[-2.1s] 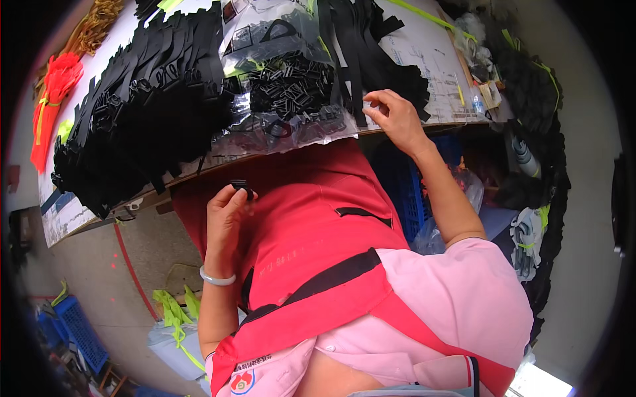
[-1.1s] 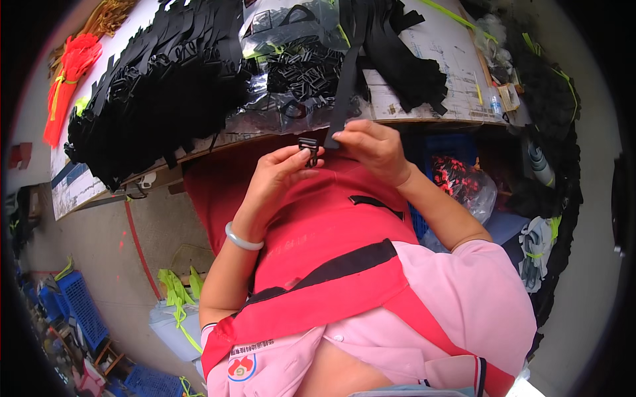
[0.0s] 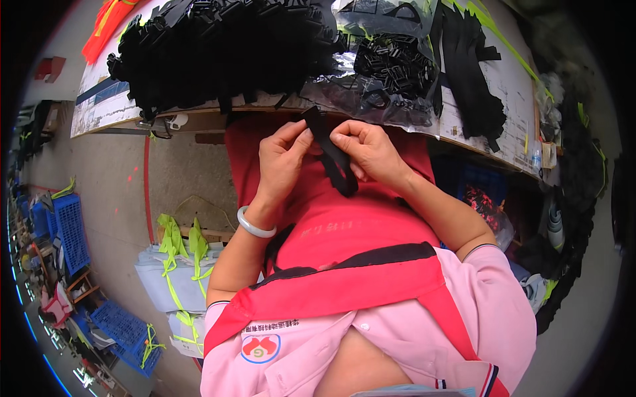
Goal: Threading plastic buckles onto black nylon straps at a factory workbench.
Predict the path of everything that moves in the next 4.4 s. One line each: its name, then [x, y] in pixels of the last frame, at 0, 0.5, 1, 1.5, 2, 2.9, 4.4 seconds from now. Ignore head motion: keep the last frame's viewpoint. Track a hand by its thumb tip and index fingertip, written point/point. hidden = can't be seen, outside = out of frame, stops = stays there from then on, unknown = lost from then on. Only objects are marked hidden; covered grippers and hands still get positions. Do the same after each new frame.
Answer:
black plastic buckle: [309, 116] [306, 115] [322, 132] [286, 127] [288, 121] [282, 127] hidden
black nylon strap: [339, 173] [340, 176] [335, 170] [387, 146] [343, 168] [306, 192] hidden
left hand: [311, 131]/[318, 125] [303, 126]/[306, 117] [312, 137]/[314, 123] [280, 119]/[287, 121] [289, 125]/[290, 120] [281, 137]/[284, 128] [356, 70]/[356, 63]
right hand: [336, 139]/[332, 146] [335, 140]/[333, 147] [332, 123]/[324, 121] [403, 74]/[392, 65] [321, 135]/[323, 143] [308, 163]/[311, 166] [326, 177]/[321, 175]

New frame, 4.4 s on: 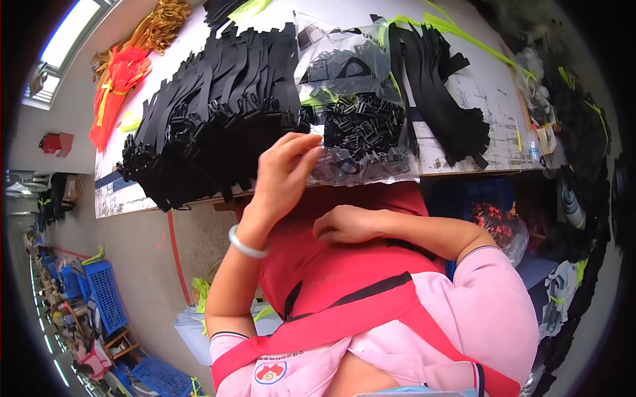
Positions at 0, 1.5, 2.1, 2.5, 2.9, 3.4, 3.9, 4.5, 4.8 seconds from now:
handful of black plastic buckles: hidden [335, 152] [332, 220] [332, 241] [332, 245] [342, 237] [344, 225] [297, 227] [303, 225]
black plastic buckle: hidden hidden [350, 196] [353, 222] [354, 226] [363, 215] [365, 202] [296, 181] [297, 180]
black nylon strap: hidden hidden hidden hidden [420, 110] [420, 110] [403, 142] [340, 202] [331, 213]
left hand: [318, 149]/[319, 140] [339, 126]/[349, 121] [334, 192]/[348, 196] [346, 221]/[352, 225] [348, 223]/[352, 227] [357, 212]/[363, 216] [360, 203]/[364, 203] [292, 193]/[297, 187] [296, 192]/[298, 186]
right hand: [324, 241]/[320, 238] [361, 193]/[353, 184] [358, 189]/[358, 187] [417, 148]/[417, 136] [434, 150]/[437, 137] [437, 144]/[431, 147] [377, 189]/[368, 196] [347, 187]/[344, 191] [331, 203]/[330, 206]

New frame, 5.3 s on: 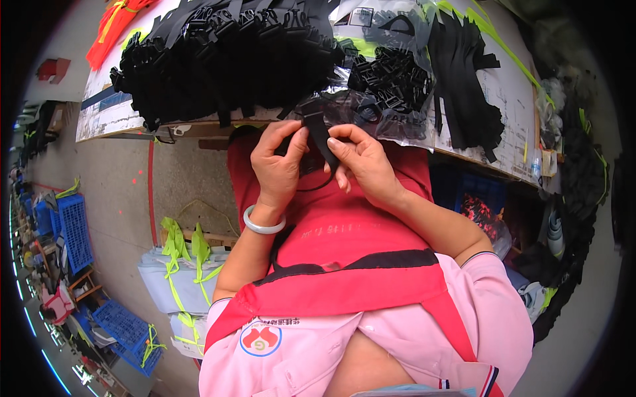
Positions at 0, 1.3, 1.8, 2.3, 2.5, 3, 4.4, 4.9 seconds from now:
handful of black plastic buckles: hidden [295, 181] [262, 178] [272, 190] [273, 198] [218, 94] [317, 171] [333, 173]
black plastic buckle: [310, 111] [291, 142] [277, 143] [287, 147] [295, 158] [217, 28] hidden hidden
black nylon strap: [327, 157] [339, 187] [222, 150] [304, 205] [292, 218] outside hidden hidden
black plastic buckle: hidden hidden hidden hidden hidden hidden [333, 138] [353, 198]
left hand: [305, 133]/[303, 124] [292, 148]/[294, 144] [260, 152]/[270, 152] [278, 152]/[287, 149] [285, 168]/[291, 164] [217, 40]/[226, 33] [325, 142]/[333, 142] [349, 203]/[351, 196]
right hand: [335, 138]/[326, 135] [322, 162]/[327, 170] [311, 135]/[308, 145] [303, 157]/[306, 164] [303, 146]/[309, 156] outside [338, 149]/[337, 154] [442, 129]/[447, 118]

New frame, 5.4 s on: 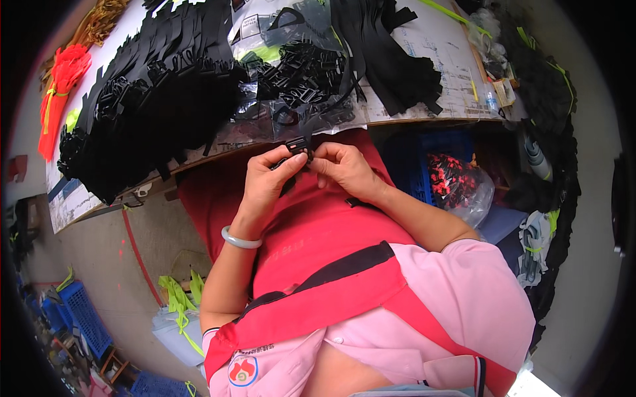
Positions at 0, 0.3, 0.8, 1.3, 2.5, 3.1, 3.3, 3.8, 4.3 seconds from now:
handful of black plastic buckles: [288, 185] [272, 188] [245, 193] hidden [236, 205] [240, 206] [241, 206] [224, 207] [213, 246]
black plastic buckle: [298, 148] [282, 189] [238, 153] [235, 157] [236, 178] [228, 168] [233, 172] [227, 177] [222, 221]
black nylon strap: [351, 84] [327, 111] [275, 204] [273, 203] [315, 165] [278, 205] [280, 205] [182, 175] [210, 157]
left hand: [299, 161]/[305, 160] [282, 195]/[283, 189] [243, 169]/[250, 162] [236, 170]/[233, 159] [228, 173]/[237, 175] [232, 174]/[231, 165] [234, 176]/[238, 170] [212, 179]/[224, 179] [211, 223]/[216, 210]
right hand: [311, 162]/[311, 165] [346, 88]/[333, 96] [273, 182]/[274, 187] [266, 169]/[262, 169] [312, 83]/[289, 75] [249, 172]/[256, 180] [244, 169]/[248, 171] [247, 190]/[251, 189] [214, 78]/[225, 75]

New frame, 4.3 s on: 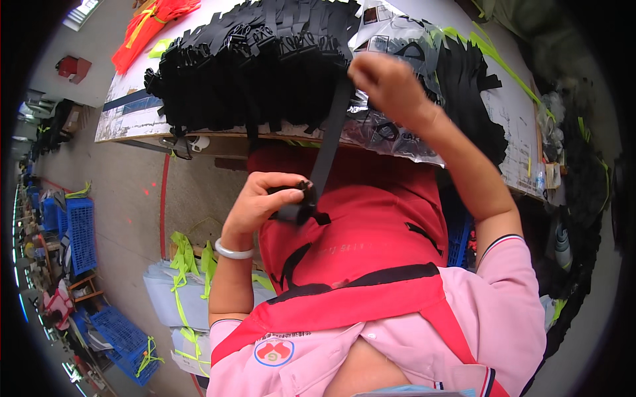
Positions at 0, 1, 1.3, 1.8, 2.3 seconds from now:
handful of black plastic buckles: [287, 211] [295, 167] [320, 183] [331, 191] [359, 179]
black plastic buckle: hidden [308, 141] [329, 151] [341, 167] [378, 150]
black nylon strap: hidden hidden hidden [448, 104] [422, 110]
left hand: [296, 189]/[305, 181] [282, 135]/[306, 136] [334, 168]/[331, 146] [346, 171]/[348, 172] [377, 153]/[381, 162]
right hand: [353, 71]/[360, 73] [316, 142]/[315, 145] [344, 148]/[340, 157] [446, 144]/[449, 141] [402, 174]/[398, 167]

